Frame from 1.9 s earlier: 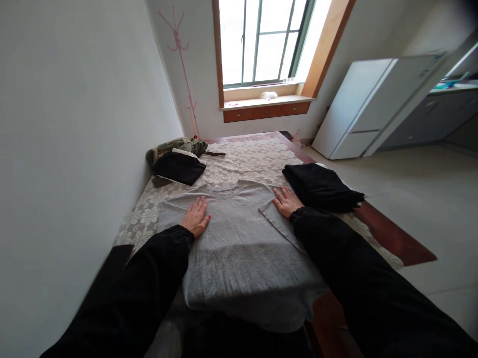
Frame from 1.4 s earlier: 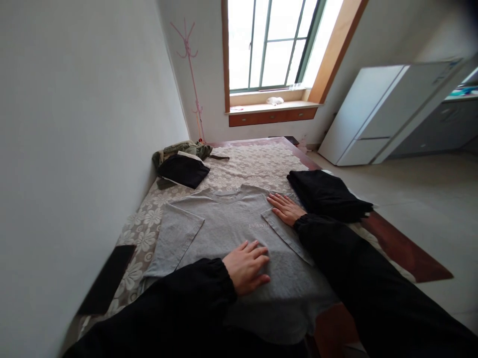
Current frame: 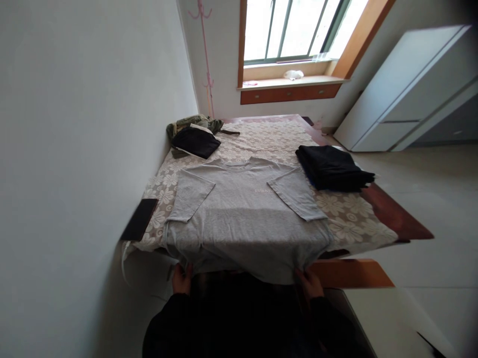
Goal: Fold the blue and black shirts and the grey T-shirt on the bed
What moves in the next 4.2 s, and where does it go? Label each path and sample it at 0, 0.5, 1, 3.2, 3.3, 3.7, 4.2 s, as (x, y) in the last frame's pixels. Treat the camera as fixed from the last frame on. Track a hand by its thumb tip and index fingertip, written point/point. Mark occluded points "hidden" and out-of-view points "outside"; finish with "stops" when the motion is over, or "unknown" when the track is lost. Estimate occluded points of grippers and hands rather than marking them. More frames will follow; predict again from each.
grey T-shirt: (243, 219) (245, 227) (245, 229) (244, 238) (244, 234) (249, 266) hidden
left hand: (191, 264)/(184, 266) (186, 286)/(176, 283) (183, 278)/(182, 278) (176, 291)/(170, 293) unknown
right hand: (298, 269)/(297, 269) (307, 285)/(316, 280) (301, 281)/(302, 275) (306, 280)/(309, 269) (312, 283)/(315, 271) (343, 299)/(344, 284) (439, 335)/(405, 301)

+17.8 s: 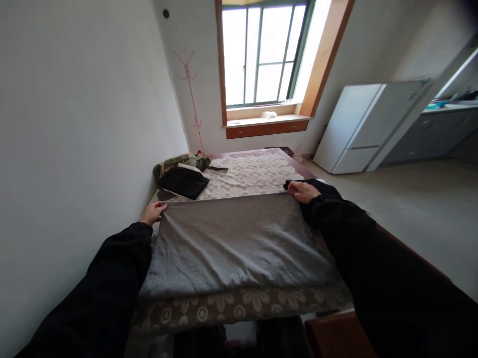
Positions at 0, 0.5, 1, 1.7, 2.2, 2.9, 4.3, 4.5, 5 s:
left hand: (172, 203)/(168, 207) (174, 203)/(170, 204) (171, 209)/(173, 205) (174, 210)/(175, 210) (166, 218)/(165, 219) (179, 208)/(181, 206) (183, 202)/(182, 204) (183, 206)/(182, 204) (149, 279)/(144, 278)
right hand: (291, 192)/(288, 192) (285, 191)/(283, 191) (284, 197)/(281, 196) (293, 197)/(288, 198) (304, 202)/(302, 205) (277, 202)/(274, 198) (274, 197)/(272, 197) (273, 196)/(269, 191) (337, 273)/(337, 272)

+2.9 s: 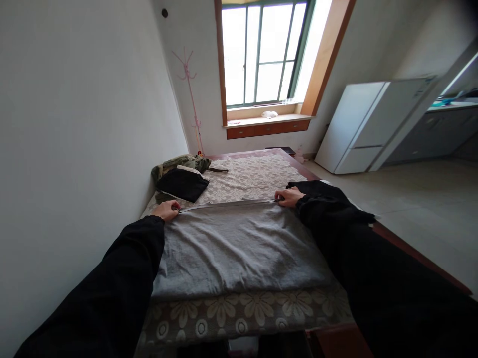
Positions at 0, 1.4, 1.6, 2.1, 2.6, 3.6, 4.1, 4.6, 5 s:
grey T-shirt: (238, 249) (237, 248) (234, 245) (234, 245) (236, 247) (234, 252) (233, 254) (230, 255) (234, 254)
left hand: (178, 212)/(180, 209) (182, 205)/(181, 207) (182, 210)/(181, 207) (145, 289)/(140, 288) (145, 295)/(140, 297) unknown
right hand: (280, 204)/(276, 201) (276, 199)/(275, 199) (275, 199)/(271, 193) (346, 284)/(346, 282) (333, 280)/(333, 279) (342, 279)/(350, 286) (344, 280)/(353, 290) (343, 284)/(354, 298) (315, 239)/(313, 241)

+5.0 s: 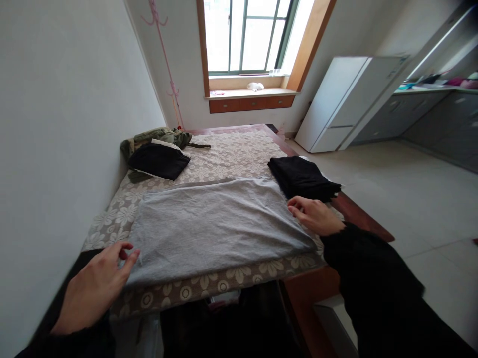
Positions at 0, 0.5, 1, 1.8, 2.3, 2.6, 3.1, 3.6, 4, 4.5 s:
left hand: (137, 252)/(132, 251) (169, 247)/(166, 229) (170, 247)/(166, 228) (170, 247)/(165, 228) (168, 251)/(168, 231) (169, 245)/(167, 230) (214, 188)/(212, 189) (214, 192)/(216, 186) stops
right hand: (290, 208)/(289, 210) (271, 188)/(272, 180) (273, 188)/(267, 183) (269, 192)/(265, 175) (254, 201)/(259, 186) (252, 203)/(258, 187) (215, 191)/(215, 182) (216, 192)/(217, 181) stops

